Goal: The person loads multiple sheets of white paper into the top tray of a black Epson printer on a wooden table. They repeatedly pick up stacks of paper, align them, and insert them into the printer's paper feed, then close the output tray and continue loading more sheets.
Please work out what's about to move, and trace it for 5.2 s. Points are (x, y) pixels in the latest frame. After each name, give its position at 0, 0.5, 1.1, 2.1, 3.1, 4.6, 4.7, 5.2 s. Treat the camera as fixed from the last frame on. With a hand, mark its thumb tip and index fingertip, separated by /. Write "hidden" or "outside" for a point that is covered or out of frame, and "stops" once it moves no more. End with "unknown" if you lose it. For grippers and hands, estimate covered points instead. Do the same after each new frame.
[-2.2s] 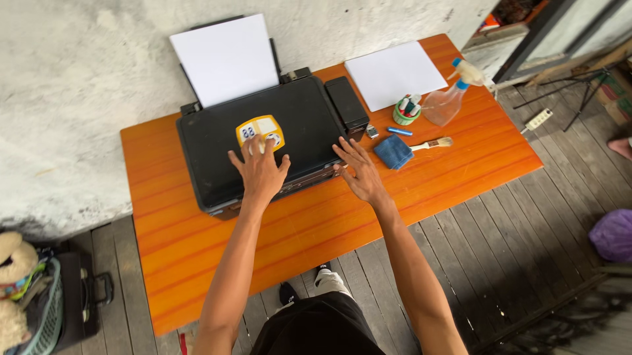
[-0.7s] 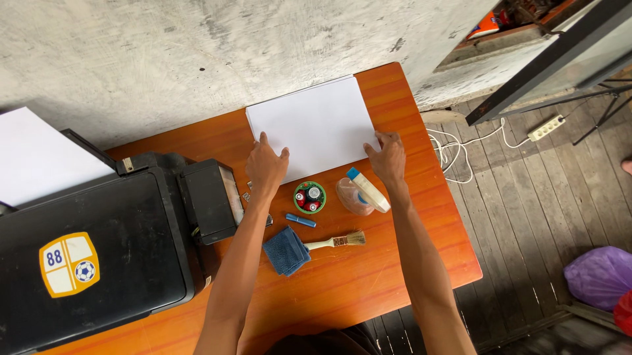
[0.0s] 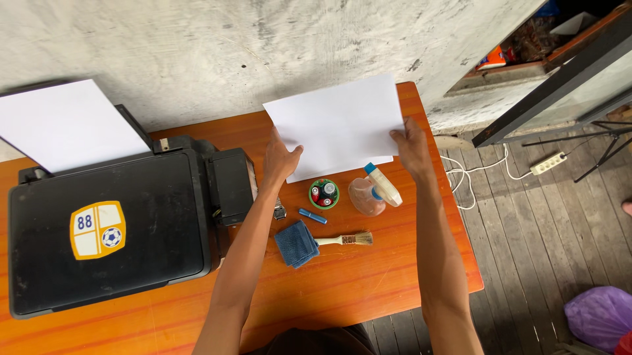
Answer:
white paper sheet: (338, 126) (322, 110) (91, 185) (24, 120) (72, 125) (62, 129) stops
left hand: (302, 146)/(273, 127) (247, 143)/(240, 155) (39, 213)/outside outside (32, 166)/(32, 168) (105, 183)/(97, 184) (142, 183)/(135, 183) (308, 160)/(295, 141)
right hand: (393, 132)/(390, 126) (399, 132)/(398, 122) (168, 205)/(157, 179) (93, 154)/(108, 117) (133, 143)/(139, 140) (205, 174)/(205, 167) (253, 183)/(251, 176) (398, 149)/(403, 138)

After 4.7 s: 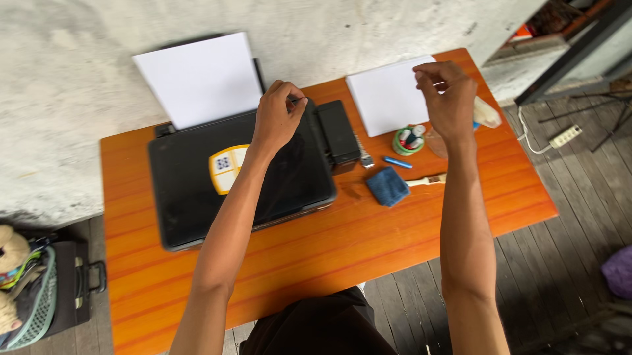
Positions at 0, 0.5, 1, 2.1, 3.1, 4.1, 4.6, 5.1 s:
bunch of white paper sheets: (390, 97) (390, 97) (405, 87) (417, 89) (426, 75) (274, 66) (267, 105) (280, 116)
left hand: (306, 100)/(301, 100) (391, 105)/(376, 92) (385, 109)/(371, 94) (379, 96)/(369, 88) (376, 95)/(356, 78) (238, 101)/(232, 95) (236, 135)/(232, 119) (247, 141)/(244, 128)
right hand: (421, 74)/(418, 69) (471, 85)/(473, 76) (443, 94)/(452, 87) (438, 101)/(454, 91) (464, 72)/(462, 66) (318, 84)/(322, 69) (311, 127)/(321, 111) (323, 135)/(331, 113)

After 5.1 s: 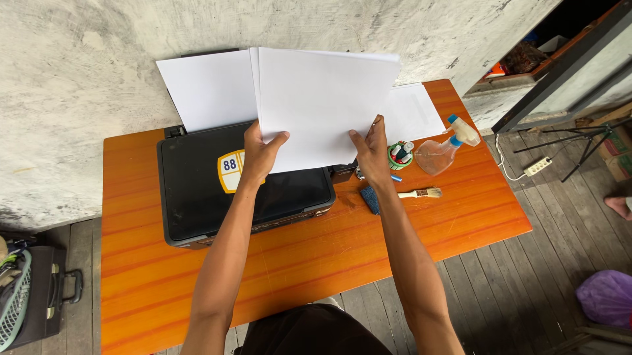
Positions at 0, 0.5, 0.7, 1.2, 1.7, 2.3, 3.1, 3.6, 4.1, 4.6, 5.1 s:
bunch of white paper sheets: (321, 110) (310, 104) (280, 83) (235, 68) (241, 84) (245, 89) (242, 88) (223, 85) stops
bunch of white paper sheets with gray stripe: (412, 112) (412, 112) (412, 112) (412, 112) (412, 112) (412, 112) (412, 112) (412, 112) (412, 112) (412, 112) (404, 102)
left hand: (288, 133)/(286, 122) (270, 126)/(271, 116) (243, 106)/(235, 85) (198, 93)/(198, 81) (199, 99)/(198, 97) (206, 107)/(204, 107) (205, 112)/(197, 111) (248, 103)/(244, 104) (378, 107)/(373, 104) (385, 134)/(368, 117) (382, 135)/(364, 117)
right hand: (352, 131)/(360, 113) (347, 134)/(344, 126) (322, 108)/(325, 104) (273, 71)/(274, 65) (279, 97)/(280, 92) (285, 108)/(288, 105) (282, 108)/(289, 110) (330, 94)/(330, 92) (462, 78)/(457, 76) (438, 120)/(447, 112) (440, 109)/(448, 103)

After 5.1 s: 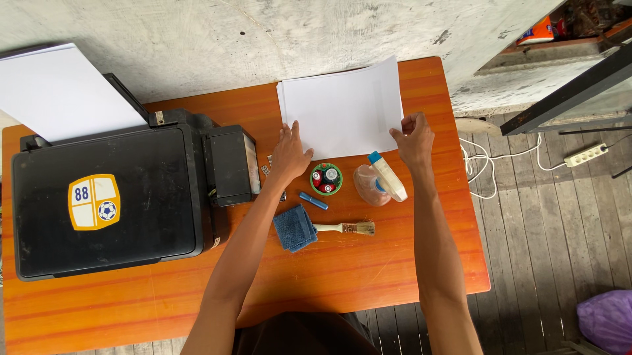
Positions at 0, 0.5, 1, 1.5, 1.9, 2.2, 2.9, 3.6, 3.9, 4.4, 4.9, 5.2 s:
bunch of white paper sheets with gray stripe: (342, 111) (361, 114) (364, 118) (367, 121) (367, 118) (364, 112) (210, 98) (79, 150) (108, 154) (107, 122) (68, 57) (101, 63)
left hand: (311, 151)/(293, 123) (308, 149)/(290, 124) (321, 145)/(306, 123) (315, 140)/(306, 120) (308, 139)/(305, 121) (307, 127)/(279, 97) (114, 155)/(123, 146) outside outside outside outside outside
right hand: (392, 129)/(405, 120) (417, 132)/(418, 125) (407, 143)/(414, 131) (406, 140)/(419, 129) (415, 135)/(420, 129) (429, 119)/(431, 115) (220, 143)/(264, 67) (40, 217)/(51, 197) (61, 210)/(69, 193) (39, 172)/(62, 170) (6, 84)/(34, 108) (61, 92)/(74, 108)

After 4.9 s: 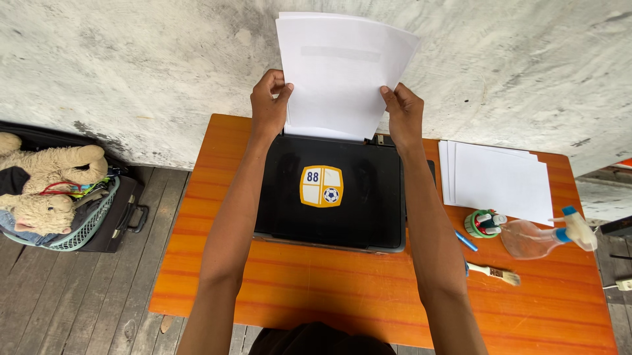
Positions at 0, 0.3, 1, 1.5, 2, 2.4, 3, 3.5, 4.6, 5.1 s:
bunch of white paper sheets with gray stripe: (339, 77) (336, 87) (334, 103) (338, 105) (338, 105) (340, 105) (335, 106) stops
left hand: (291, 85)/(293, 83) (292, 97)/(294, 95) (296, 112)/(295, 112) (298, 120)/(295, 120) (297, 121)/(294, 114) (297, 120)/(295, 114) (296, 152)/(293, 147) (304, 264)/(300, 264) (301, 273)/(303, 256) (306, 246)/(309, 244)
right hand: (382, 85)/(381, 104) (372, 99)/(370, 112) (369, 118)/(371, 121) (368, 123)/(374, 135) (368, 125)/(373, 133) (374, 121)/(376, 122) (376, 162)/(374, 157) (352, 273)/(350, 267) (332, 283)/(335, 259) (335, 254)/(331, 248)

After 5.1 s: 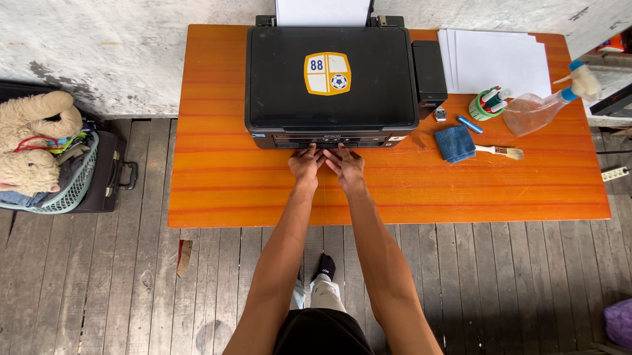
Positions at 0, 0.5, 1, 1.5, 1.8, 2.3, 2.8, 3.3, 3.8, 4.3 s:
black printer output tray: (327, 146) (328, 156) (328, 167) (328, 169) (330, 163) (328, 168) stops
left hand: (313, 142)/(315, 142) (314, 163)/(315, 165) (312, 186)/(314, 187) (308, 195)/(293, 196) (328, 198)/(324, 170) (320, 214)/(320, 201) (331, 185)/(333, 176) (493, 96)/(494, 92) (485, 74)/(478, 65) (474, 64)/(459, 48)
right hand: (343, 144)/(338, 143) (342, 164)/(337, 167) (343, 189)/(337, 190) (349, 195)/(353, 201) (333, 189)/(332, 170) (339, 199)/(332, 201) (383, 179)/(376, 173) (614, 117)/(604, 113) (564, 86)/(574, 74) (543, 85)/(552, 81)

